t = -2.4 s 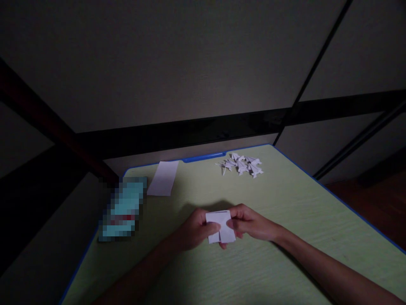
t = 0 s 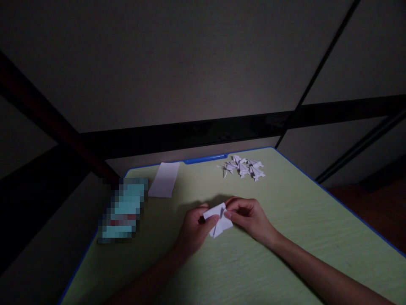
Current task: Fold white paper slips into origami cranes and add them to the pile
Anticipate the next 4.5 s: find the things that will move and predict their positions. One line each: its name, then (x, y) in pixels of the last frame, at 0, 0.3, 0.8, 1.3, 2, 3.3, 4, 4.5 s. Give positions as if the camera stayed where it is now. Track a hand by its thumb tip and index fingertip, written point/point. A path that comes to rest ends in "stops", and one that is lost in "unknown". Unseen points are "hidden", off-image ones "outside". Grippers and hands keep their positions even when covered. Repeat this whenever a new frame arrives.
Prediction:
folded white paper square: (218, 220) (220, 220) (219, 222) (220, 223) (217, 225) (219, 229) stops
left hand: (220, 217)/(218, 224) (220, 218)/(221, 224) (223, 218)/(220, 229) (223, 219)/(219, 231) (221, 220)/(217, 228) (225, 220)/(219, 230) (228, 221)/(222, 230) (225, 216)/(219, 227)
right hand: (225, 214)/(226, 216) (224, 210)/(227, 213) (222, 211)/(225, 213) (223, 210)/(229, 215) (222, 213)/(229, 208) (219, 212)/(224, 218) (218, 212)/(223, 217) (219, 213)/(224, 214)

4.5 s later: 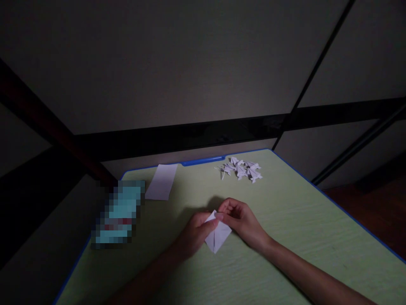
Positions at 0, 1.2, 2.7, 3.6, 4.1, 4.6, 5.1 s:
folded white paper square: (216, 231) (216, 238) (215, 237) (216, 233) (213, 234) (215, 236) (215, 214)
left hand: (222, 219)/(216, 230) (223, 229)/(218, 237) (220, 234)/(221, 236) (214, 229)/(215, 225) (216, 233)/(212, 219) (220, 235)/(215, 233) (211, 208)/(212, 213)
right hand: (216, 216)/(222, 217) (218, 219)/(224, 231) (220, 233)/(224, 243) (221, 230)/(227, 237) (225, 236)/(224, 241) (222, 233)/(223, 228) (220, 221)/(229, 221)

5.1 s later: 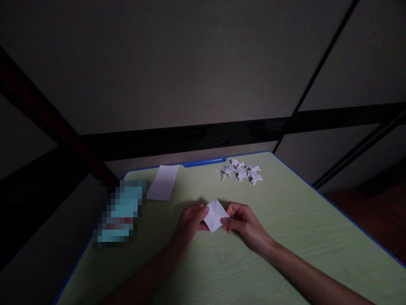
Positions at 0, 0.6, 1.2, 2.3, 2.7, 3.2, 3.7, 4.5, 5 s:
left hand: (212, 209)/(212, 214) (215, 214)/(213, 222) (217, 216)/(216, 224) (213, 214)/(217, 219) (216, 219)/(218, 221) (217, 220)/(217, 223) (218, 222)/(217, 225) (217, 219)/(216, 223) (217, 220)/(217, 227)
right hand: (220, 222)/(229, 223) (216, 228)/(223, 233) (221, 216)/(225, 213) (222, 225)/(215, 230) (223, 226)/(216, 230) (226, 231)/(216, 234) (226, 232)/(219, 237) (217, 225)/(224, 234) (215, 223)/(213, 238)

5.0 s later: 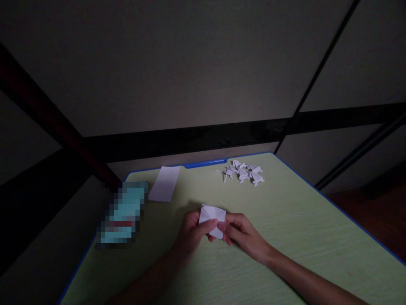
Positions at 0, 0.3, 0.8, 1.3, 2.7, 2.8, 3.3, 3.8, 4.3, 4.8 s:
folded white paper square: (213, 221) (216, 221) (218, 226) (217, 226) (215, 224) (215, 224) (211, 217) (217, 222) (218, 225) (220, 231)
left hand: (219, 221)/(219, 229) (217, 220)/(218, 223) (220, 225)/(222, 227) (220, 225)/(221, 225) (216, 223)/(219, 225) (217, 222)/(217, 224) (214, 217)/(213, 220) (222, 222)/(222, 219) (223, 221)/(222, 222) (226, 226)/(222, 227)
right hand: (217, 224)/(215, 240) (220, 223)/(226, 239) (221, 229)/(217, 241) (226, 232)/(229, 240) (225, 227)/(228, 234) (227, 226)/(226, 230) (218, 227)/(226, 234) (224, 207)/(229, 218) (224, 211)/(230, 225) (221, 219)/(229, 229)

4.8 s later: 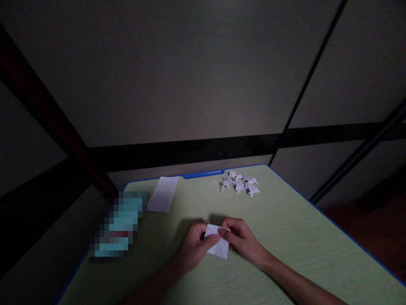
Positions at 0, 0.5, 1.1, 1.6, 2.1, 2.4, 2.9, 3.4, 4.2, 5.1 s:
folded white paper square: (217, 241) (213, 239) (210, 229) (209, 229) (209, 230) (210, 227) (209, 227) (209, 225) stops
left hand: (222, 236)/(219, 238) (219, 232)/(218, 237) (216, 228)/(216, 234) (213, 226)/(214, 237) (213, 228)/(215, 237) (216, 230)/(216, 233) (215, 228)/(216, 231) (212, 226)/(214, 231) (213, 226)/(215, 230) (210, 225)/(212, 231)
right hand: (218, 229)/(226, 239) (223, 219)/(225, 240) (218, 227)/(221, 225) (219, 228)/(224, 223) (217, 230)/(222, 229) (219, 226)/(222, 228) (218, 228)/(221, 229) (219, 228)/(221, 233) (219, 226)/(218, 226) (220, 229)/(220, 228)

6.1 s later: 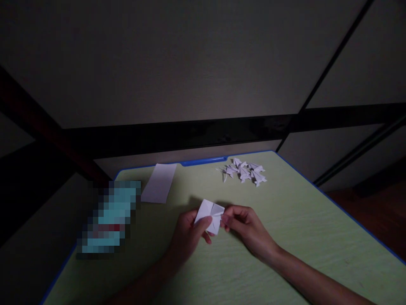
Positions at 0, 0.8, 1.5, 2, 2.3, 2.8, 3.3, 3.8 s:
folded white paper square: (209, 217) (210, 220) (209, 219) (209, 219) (208, 219) (210, 222) (211, 223) (214, 224)

